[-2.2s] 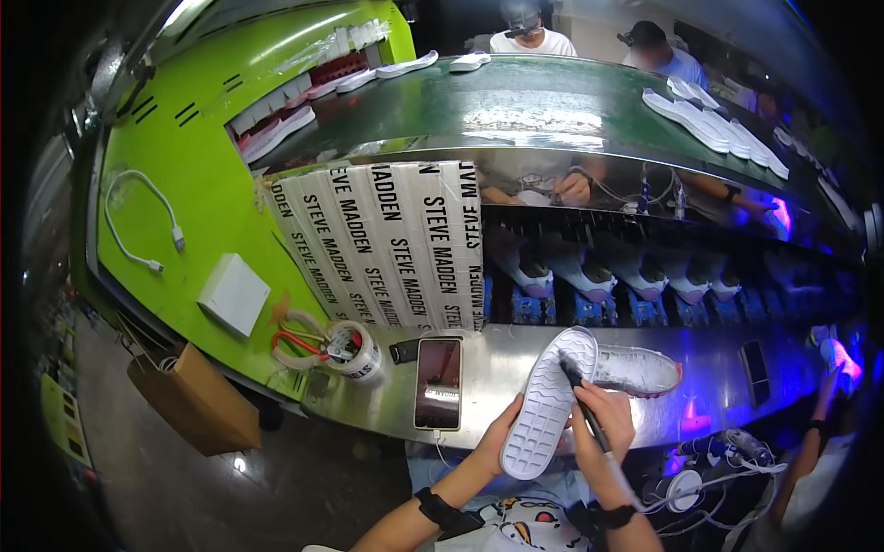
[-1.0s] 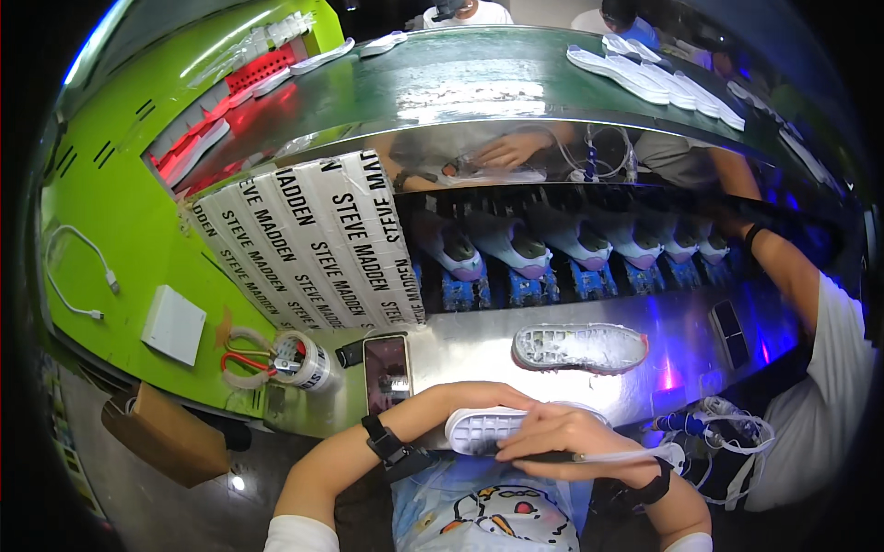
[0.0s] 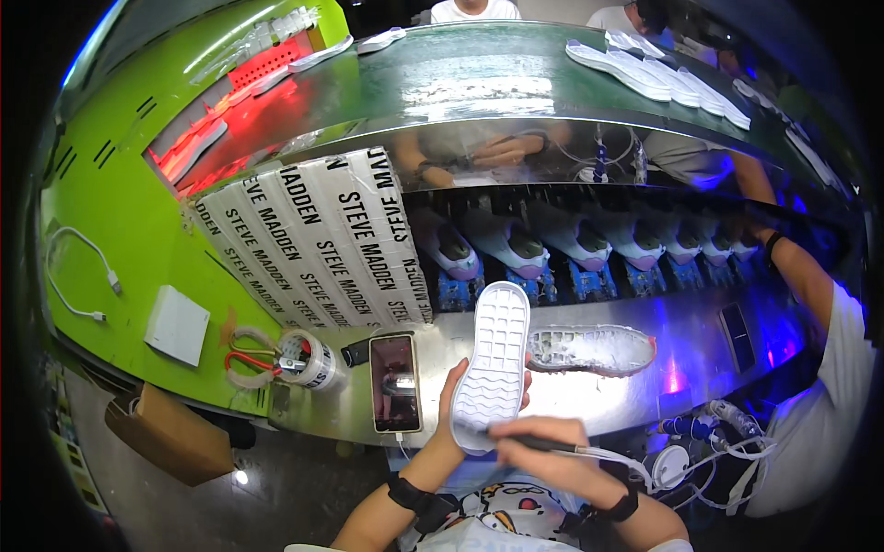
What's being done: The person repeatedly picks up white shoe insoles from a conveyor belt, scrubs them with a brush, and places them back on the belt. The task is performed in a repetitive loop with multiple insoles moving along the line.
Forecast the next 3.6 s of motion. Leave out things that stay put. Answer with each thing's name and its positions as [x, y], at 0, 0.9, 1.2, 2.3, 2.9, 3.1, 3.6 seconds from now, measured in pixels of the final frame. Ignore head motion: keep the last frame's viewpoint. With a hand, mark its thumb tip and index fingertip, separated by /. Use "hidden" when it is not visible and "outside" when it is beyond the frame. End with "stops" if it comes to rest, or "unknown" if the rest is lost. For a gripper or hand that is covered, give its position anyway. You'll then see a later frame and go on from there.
black brush with tube: [525, 440] [579, 448] [609, 400] [669, 360] [662, 394] [568, 366] [564, 380]
white shoe sole: [493, 367] [538, 407] [536, 392] [328, 69] stops
white shoe sole: [616, 72] [616, 72] [616, 72] [616, 72] [516, 186] [518, 369] [526, 395]
left hand: [464, 359]/[515, 347] [520, 394]/[547, 387] [541, 372]/[549, 381] [554, 57]/[524, 86] [477, 257]/[448, 213] [490, 421]/[475, 396] [405, 395]/[412, 381]
right hand: [502, 450]/[492, 433] [559, 457]/[551, 454] [625, 403]/[614, 402] [679, 377]/[678, 348] [674, 422]/[668, 380] [578, 386]/[575, 352] [579, 392]/[570, 369]

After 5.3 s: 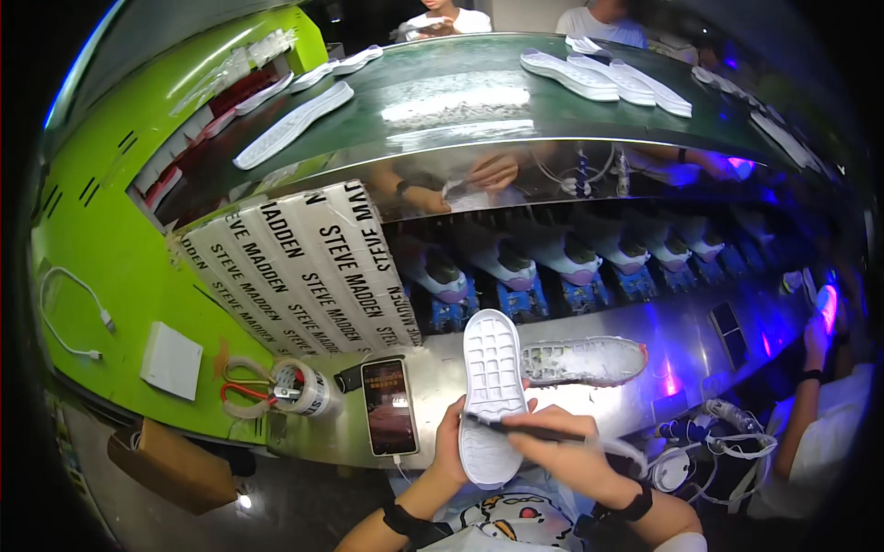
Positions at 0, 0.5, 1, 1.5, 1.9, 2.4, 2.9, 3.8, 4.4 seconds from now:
black brush with tube: [525, 429] [509, 413] [516, 445] [530, 458] [586, 434] [654, 394] [646, 381] [518, 432] [519, 492]
white shoe sole: [490, 397] [472, 382] [493, 370] [529, 405] [515, 408] [317, 77] stops
white shoe sole: [569, 76] [569, 76] [569, 76] [569, 76] [569, 76] [569, 76] [544, 78] [491, 404] [520, 445]
left hand: [458, 389]/[501, 380] [447, 375]/[497, 359] [463, 362]/[515, 362] [499, 403]/[527, 387] [525, 382]/[531, 395] [393, 107]/[443, 87] [522, 76]/[511, 68] [448, 405]/[486, 396] [525, 424]/[535, 429]
right hand: [528, 435]/[522, 412] [490, 433]/[486, 411] [505, 454]/[495, 457] [521, 467]/[514, 460] [576, 432]/[572, 438] [688, 392]/[657, 388] [641, 396]/[644, 369] [510, 443]/[508, 424] [517, 501]/[496, 494]

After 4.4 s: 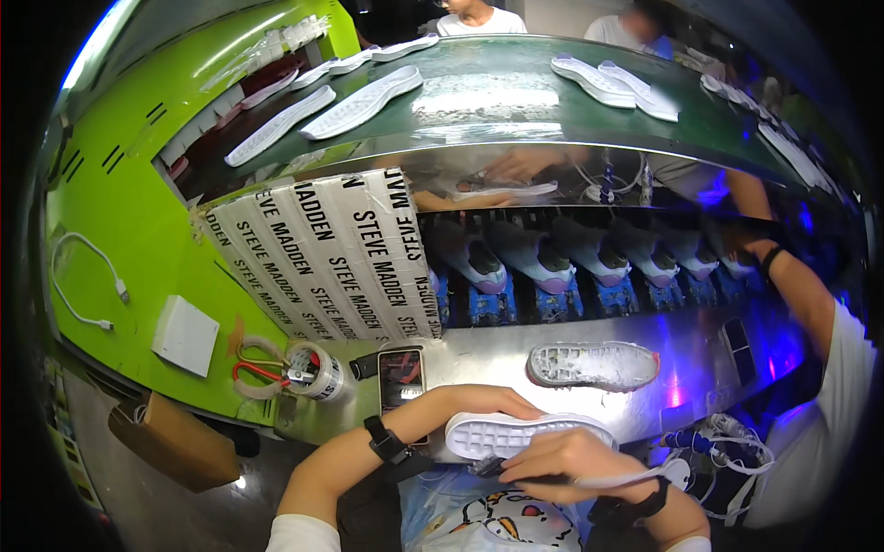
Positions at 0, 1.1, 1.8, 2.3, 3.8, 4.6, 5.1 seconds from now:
black brush with tube: [528, 475] [521, 450] [564, 451] [625, 386] [542, 435] [528, 488] [578, 417]
white shoe sole: [528, 435] [503, 361] [557, 407] [537, 382] [364, 73] stops
white shoe sole: [593, 81] [593, 81] [593, 81] [593, 81] [512, 412] [537, 437] [514, 390]
left hand: [534, 415]/[543, 421] [468, 354]/[529, 348] [522, 402]/[556, 386] [519, 365]/[547, 379] [469, 405]/[512, 406] [534, 414]/[543, 422] [482, 380]/[529, 368]
right hand: [526, 484]/[507, 476] [511, 442]/[497, 448] [546, 457]/[540, 453] [634, 387]/[616, 390] [533, 437]/[531, 418] [526, 495]/[506, 487] [545, 434]/[543, 410]

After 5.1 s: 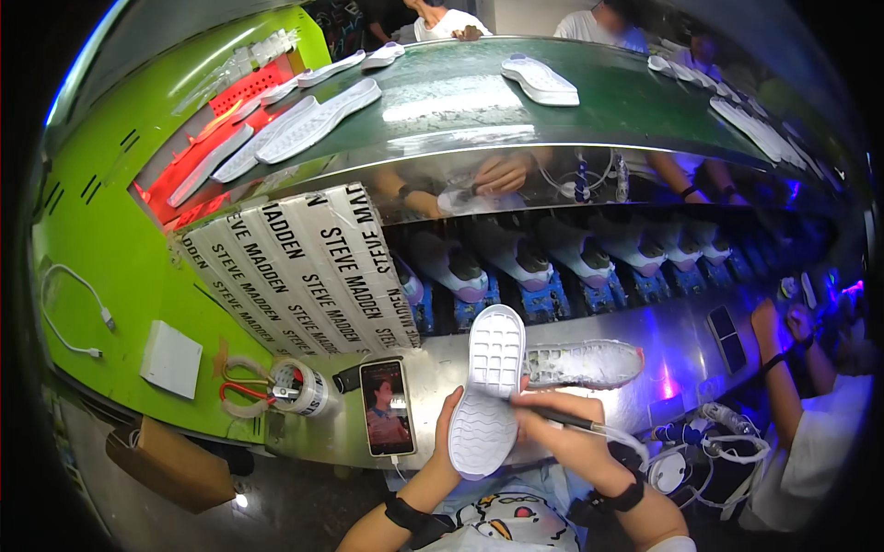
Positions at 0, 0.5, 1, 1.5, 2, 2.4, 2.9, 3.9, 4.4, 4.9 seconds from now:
black brush with tube: [546, 411] [517, 447] [536, 455] [584, 437] [630, 421] [624, 394] [648, 390] [502, 479] [581, 457] [498, 451]
white shoe sole: [488, 392] [477, 372] [530, 390] [521, 413] [480, 232] [323, 85] stops
white shoe sole: [540, 80] [540, 80] [540, 80] [540, 80] [540, 80] [513, 69] [480, 157] [497, 389] [502, 421] [501, 370]
left hand: [456, 386]/[501, 371] [448, 366]/[501, 356] [509, 373]/[542, 386] [531, 388]/[533, 406] [452, 216]/[522, 222] [522, 75]/[494, 80] [440, 178]/[459, 158] [465, 368]/[504, 376] [503, 383]/[519, 405] [472, 369]/[519, 351]
right hand: [516, 430]/[511, 408] [493, 453]/[479, 452] [518, 464]/[512, 461] [567, 438]/[560, 444] [645, 425]/[623, 420] [617, 412]/[622, 388] [637, 401]/[634, 386] [494, 487]/[475, 472] [569, 473]/[555, 460] [495, 454]/[490, 434]

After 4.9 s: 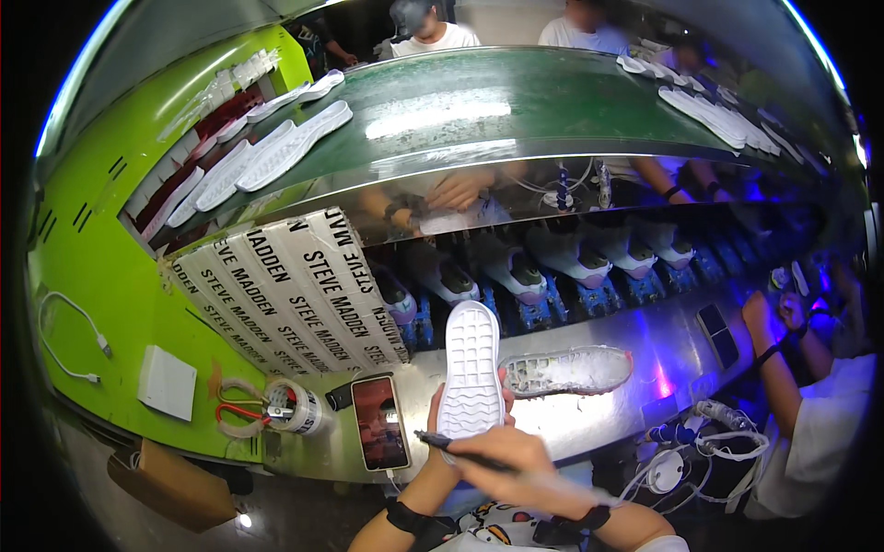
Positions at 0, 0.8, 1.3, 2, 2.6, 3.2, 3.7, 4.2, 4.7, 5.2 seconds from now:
black brush with tube: [472, 455] [526, 463] [573, 435] [576, 363] [527, 420] [578, 372] [633, 389] [648, 400] [636, 387] [650, 391]
white shoe sole: [471, 379] [523, 390] [511, 410] [497, 399] [481, 391] [471, 403] [294, 132] [308, 124] stops
white shoe sole: [700, 117] [700, 117] [700, 117] [700, 117] [700, 117] [700, 117] [700, 117] [700, 117] [704, 115] [636, 125]
left hand: [448, 380]/[492, 360] [490, 372]/[527, 383] [524, 382]/[530, 397] [475, 399]/[517, 388] [449, 390]/[498, 378] [436, 391]/[496, 380] [282, 182]/[285, 174] [328, 134]/[286, 100] [710, 131]/[702, 115] [596, 118]/[585, 112]
right hand: [470, 458]/[463, 439] [507, 472]/[504, 466] [551, 441]/[545, 443] [584, 354]/[571, 358] [520, 393]/[506, 411] [607, 378]/[577, 382] [657, 383]/[629, 378] [655, 412]/[638, 399] [624, 420]/[638, 398] [640, 404]/[641, 391]

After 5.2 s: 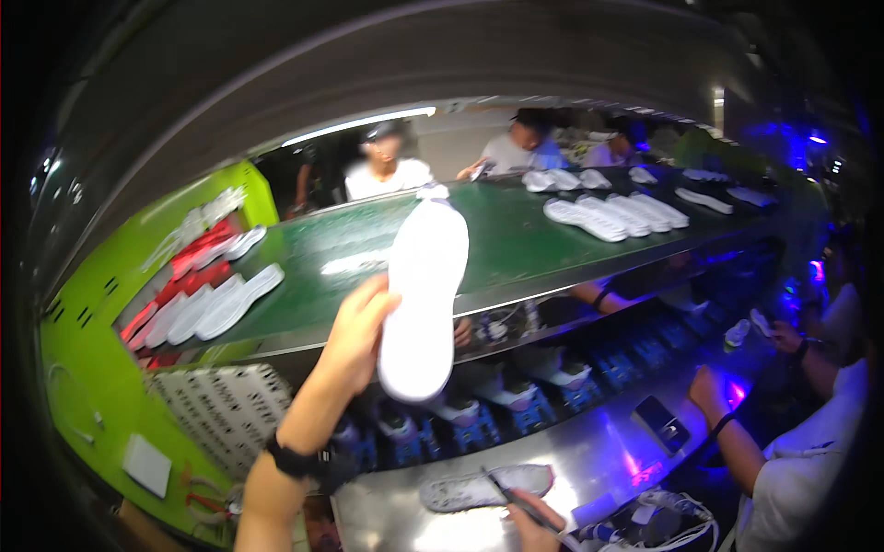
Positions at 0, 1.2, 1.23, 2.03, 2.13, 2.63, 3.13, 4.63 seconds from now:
black brush with tube: [522, 505] outside outside [390, 534] outside outside outside outside
white shoe sole: [423, 299] [398, 500] [402, 510] [394, 507] [382, 501] [364, 487] [390, 489] [320, 391]
left hand: [396, 299]/[403, 286] [366, 498]/[402, 500] [377, 501]/[410, 505] [368, 509]/[406, 492] [360, 503]/[397, 483] [339, 483]/[386, 468] [361, 484]/[418, 481] [307, 381]/[355, 376]
right hand: [512, 518]/[512, 506] outside outside [394, 543]/[381, 530] outside/[375, 545] outside/[385, 551] outside outside/[467, 551]

